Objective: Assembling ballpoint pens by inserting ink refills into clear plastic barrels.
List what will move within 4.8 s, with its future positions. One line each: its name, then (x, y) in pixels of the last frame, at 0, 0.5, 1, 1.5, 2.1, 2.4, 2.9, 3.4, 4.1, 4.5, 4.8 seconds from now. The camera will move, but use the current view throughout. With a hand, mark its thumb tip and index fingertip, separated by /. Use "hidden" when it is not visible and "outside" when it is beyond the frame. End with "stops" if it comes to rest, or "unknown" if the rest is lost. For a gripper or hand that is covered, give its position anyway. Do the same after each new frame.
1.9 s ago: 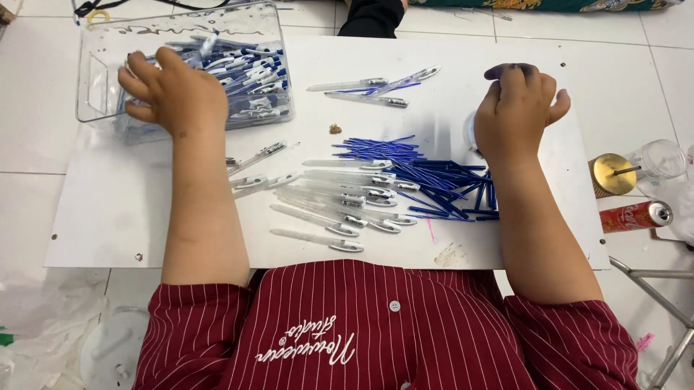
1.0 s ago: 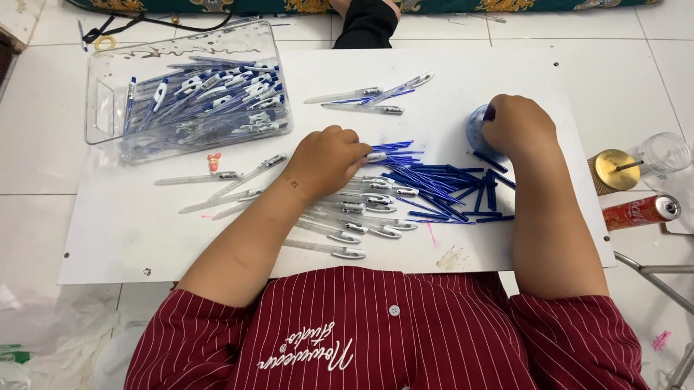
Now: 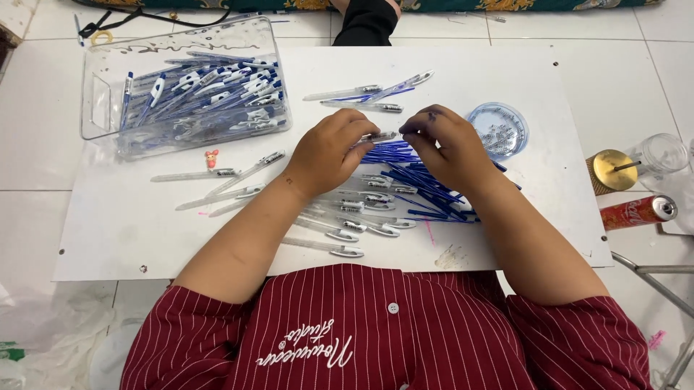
clear pen barrel with white clip: (371, 138) (374, 143) (351, 111) (354, 118) (356, 119) (359, 125) (359, 126) (359, 124) (373, 139) (370, 135) (377, 142)
thin blue ink refill: hidden hidden hidden (378, 145) (429, 99) (410, 109) hidden hidden hidden hidden hidden
left hand: (368, 143)/(374, 132) (370, 147)/(377, 133) (351, 120)/(350, 107) (353, 127)/(353, 112) (357, 129)/(357, 112) (358, 132)/(361, 116) (356, 133)/(359, 116) (359, 133)/(361, 116) (368, 143)/(372, 130) (364, 140)/(368, 128) (369, 145)/(373, 135)
right hand: (410, 132)/(402, 124) (405, 141)/(400, 129) (408, 160)/(402, 150) (415, 150)/(407, 138) (480, 87)/(477, 79) (451, 97)/(445, 93) (437, 167)/(431, 153) (421, 147)/(417, 133) (407, 136)/(404, 129) (411, 132)/(407, 123) (404, 132)/(401, 137)

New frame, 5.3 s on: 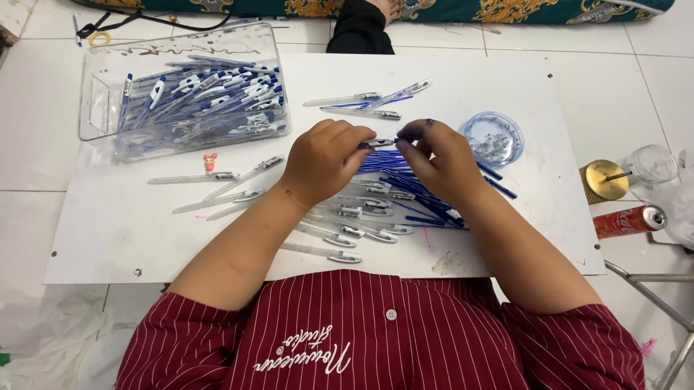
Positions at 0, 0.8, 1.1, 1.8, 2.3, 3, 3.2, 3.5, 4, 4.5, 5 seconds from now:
clear pen barrel with white clip: (350, 184) (350, 184) (350, 184) (350, 184) (350, 184) (350, 184) (357, 183) (369, 181) (369, 159) (370, 154) (368, 139)
left hand: (365, 146)/(369, 135) (362, 145)/(371, 122) (363, 146)/(372, 131) (242, 97)/(243, 56) (342, 158)/(346, 142) (348, 162)/(352, 154) (367, 186)/(366, 174) (364, 185)/(365, 178) (363, 158)/(361, 155) (362, 152)/(362, 149) (358, 141)/(359, 136)
right hand: (400, 140)/(401, 137) (407, 137)/(403, 132) (407, 141)/(400, 139) (474, 96)/(468, 88) (470, 121)/(476, 112) (497, 128)/(499, 117) (500, 132)/(501, 119) (497, 130)/(497, 118) (490, 125)/(487, 115) (489, 119)/(489, 112) (485, 124)/(489, 119)

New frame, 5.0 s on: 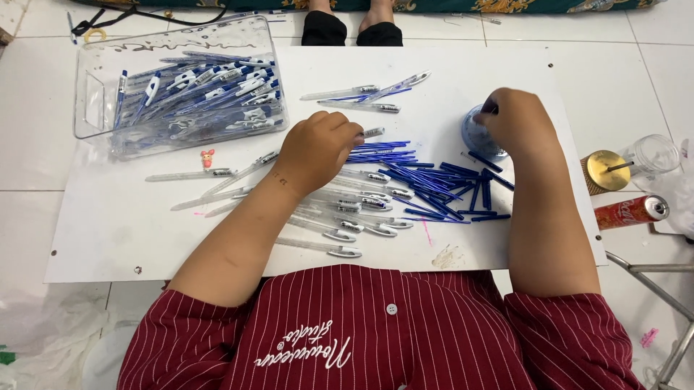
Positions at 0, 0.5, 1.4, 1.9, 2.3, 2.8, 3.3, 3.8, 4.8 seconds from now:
clear pen barrel with white clip: (367, 134) (367, 132) (375, 147) (378, 146) (357, 116) (353, 105) (352, 105) (359, 113) (366, 130)
thin blue ink refill: hidden hidden hidden hidden hidden (377, 133) (403, 98) (401, 108) (388, 129)
left hand: (356, 136)/(358, 131) (361, 133)/(362, 127) (373, 151)/(371, 141) (374, 151)/(372, 140) (357, 124)/(352, 114) (344, 118)/(353, 96) (340, 112)/(353, 93) (337, 118)/(363, 102) (348, 133)/(374, 124)
right hand: (485, 118)/(489, 112) (455, 109)/(458, 96) (392, 147)/(393, 126) (395, 139)/(391, 122) (402, 148)/(398, 134) (413, 129)/(407, 120) (449, 94)/(436, 92) (444, 94)/(432, 99) (397, 136)/(391, 101)

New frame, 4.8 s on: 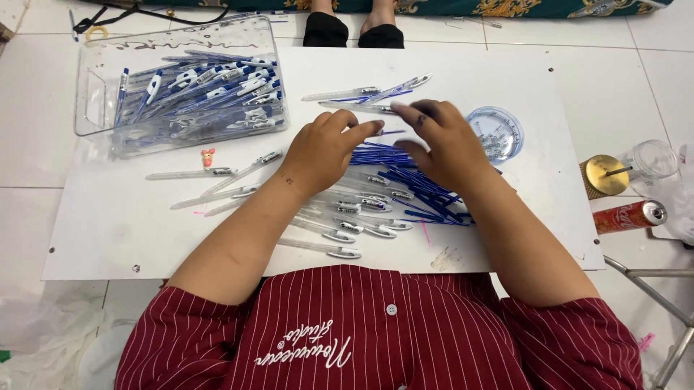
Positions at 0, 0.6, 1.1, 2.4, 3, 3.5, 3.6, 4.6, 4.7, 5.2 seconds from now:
clear pen barrel with white clip: (369, 133) (367, 125) (365, 125) (375, 137) (382, 111) (391, 125) (393, 126) hidden hidden hidden
dark blue pen plunger: hidden hidden (405, 145) (410, 132) (433, 104) (434, 117) (435, 120) hidden hidden hidden
left hand: (351, 136)/(377, 127) (353, 130)/(370, 116) (357, 131)/(370, 115) (372, 148)/(379, 115) (352, 125)/(355, 112) (359, 135)/(365, 135) (360, 134)/(365, 136) (289, 80)/(290, 59) (337, 116)/(346, 111) (361, 178)/(357, 168)
right hand: (400, 139)/(394, 105) (422, 168)/(414, 157) (414, 152)/(417, 137) (411, 128)/(410, 123) (450, 105)/(447, 97) (444, 102)/(435, 119) (444, 102)/(434, 126) (470, 95)/(472, 90) (473, 96)/(476, 95) (491, 123)/(499, 114)

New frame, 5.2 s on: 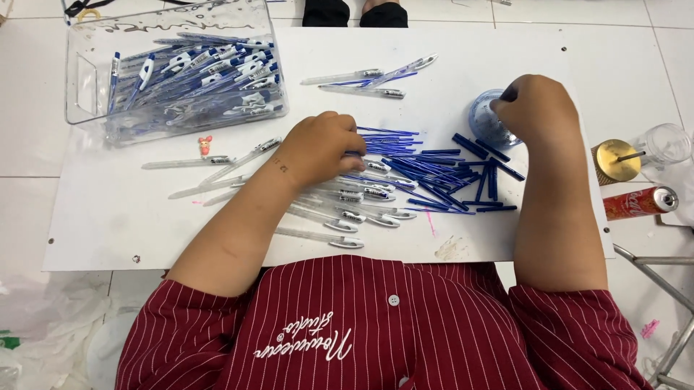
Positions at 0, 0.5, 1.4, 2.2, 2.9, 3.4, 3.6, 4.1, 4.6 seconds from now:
clear pen barrel with white clip: (367, 164) (376, 127) (379, 132) (359, 100) (356, 95) (356, 101) (357, 104) (356, 103) (360, 112)
thin blue ink refill: hidden hidden hidden (386, 131) (423, 82) (411, 94) (415, 93) hidden hidden
left hand: (364, 166)/(359, 156) (369, 133)/(365, 124) (373, 134)/(379, 122) (355, 104)/(359, 92) (350, 106)/(355, 87) (346, 110)/(355, 93) (345, 111)/(356, 96) (349, 111)/(355, 95) (355, 115)/(359, 103)
right hand: (501, 108)/(510, 98) (463, 89)/(469, 84) (405, 132)/(404, 112) (423, 124)/(416, 114) (471, 78)/(463, 78) (445, 91)/(438, 92) (459, 83)/(450, 84) (435, 117)/(445, 93) (449, 155)/(439, 145)

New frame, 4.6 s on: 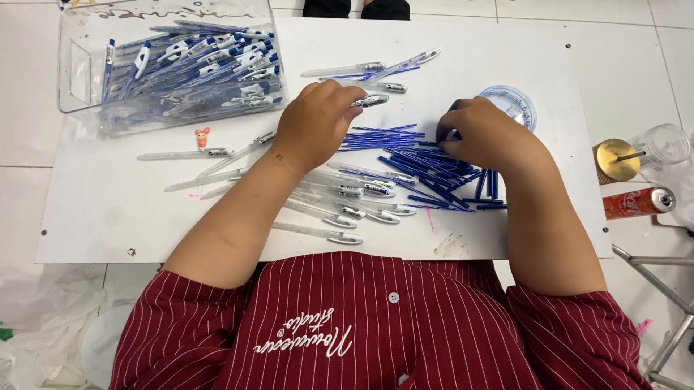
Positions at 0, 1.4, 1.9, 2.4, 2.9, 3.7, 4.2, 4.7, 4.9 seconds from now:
clear pen barrel with white clip: (364, 102) (383, 118) (385, 116) (385, 118) hidden hidden hidden hidden hidden
clear pen barrel with white clip: hidden hidden hidden hidden (348, 185) (348, 185) (368, 184) (372, 155) (379, 133)
dark blue pen plunger: (436, 144) (415, 114) (413, 113) (412, 115) hidden hidden hidden hidden hidden
left hand: (357, 106)/(361, 93) (377, 124)/(381, 109) (378, 124)/(381, 110) (379, 123)/(379, 110) (234, 35)/(220, 3) (345, 136)/(348, 133) (370, 193)/(367, 175) (372, 160)/(373, 148) (375, 136)/(375, 130)
right hand: (451, 148)/(441, 139) (417, 112)/(415, 106) (419, 109)/(416, 102) (419, 109)/(417, 109) (491, 64)/(492, 44) (496, 106)/(504, 97) (490, 119)/(496, 102) (492, 105)/(494, 95) (504, 76)/(507, 75)

